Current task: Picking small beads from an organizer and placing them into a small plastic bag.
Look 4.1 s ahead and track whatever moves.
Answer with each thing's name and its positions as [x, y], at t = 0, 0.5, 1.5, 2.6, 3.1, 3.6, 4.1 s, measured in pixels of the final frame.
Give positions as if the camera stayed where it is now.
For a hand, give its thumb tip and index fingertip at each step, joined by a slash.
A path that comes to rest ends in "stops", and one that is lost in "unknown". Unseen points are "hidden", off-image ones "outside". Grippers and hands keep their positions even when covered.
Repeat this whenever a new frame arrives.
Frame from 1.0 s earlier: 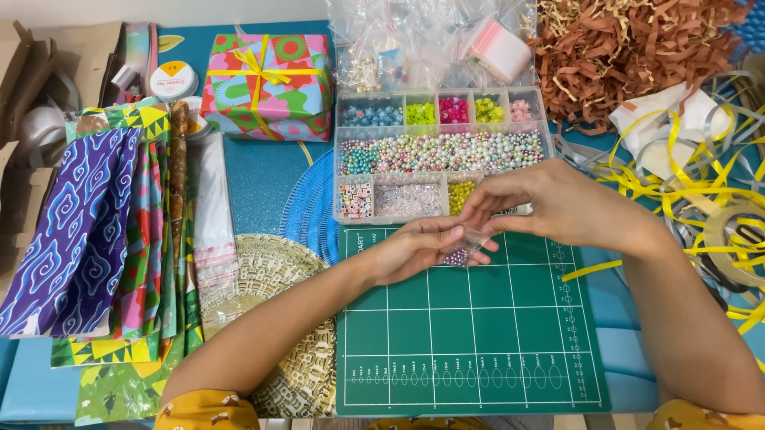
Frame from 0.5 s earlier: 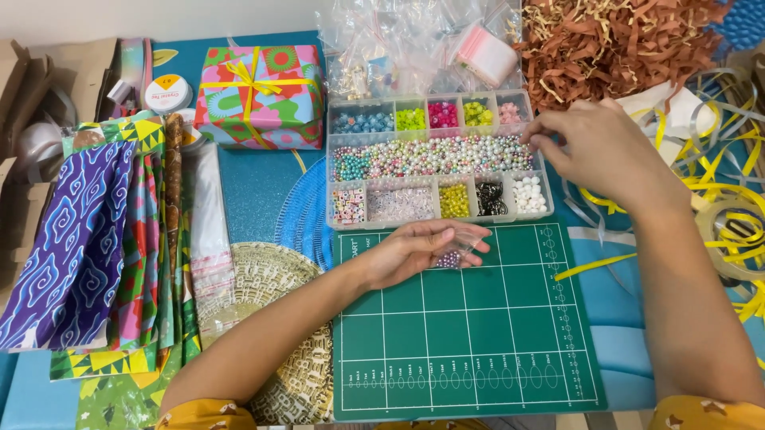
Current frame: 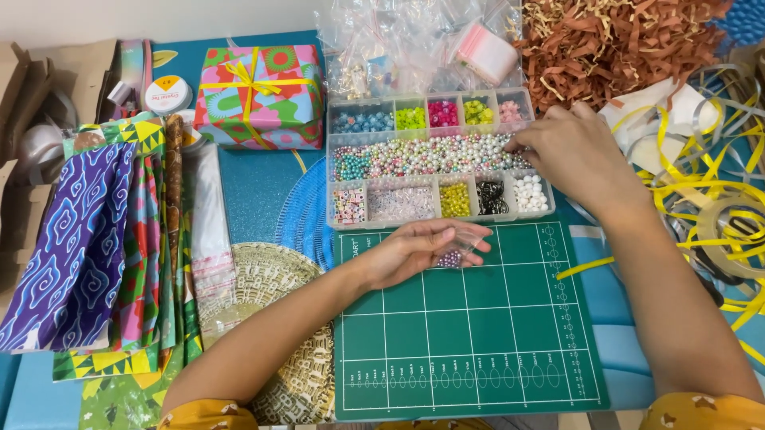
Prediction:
right hand: [523, 154]/[512, 150] [518, 157]/[524, 157] [524, 157]/[510, 159] [537, 161]/[516, 174] [529, 165]/[516, 170] stops

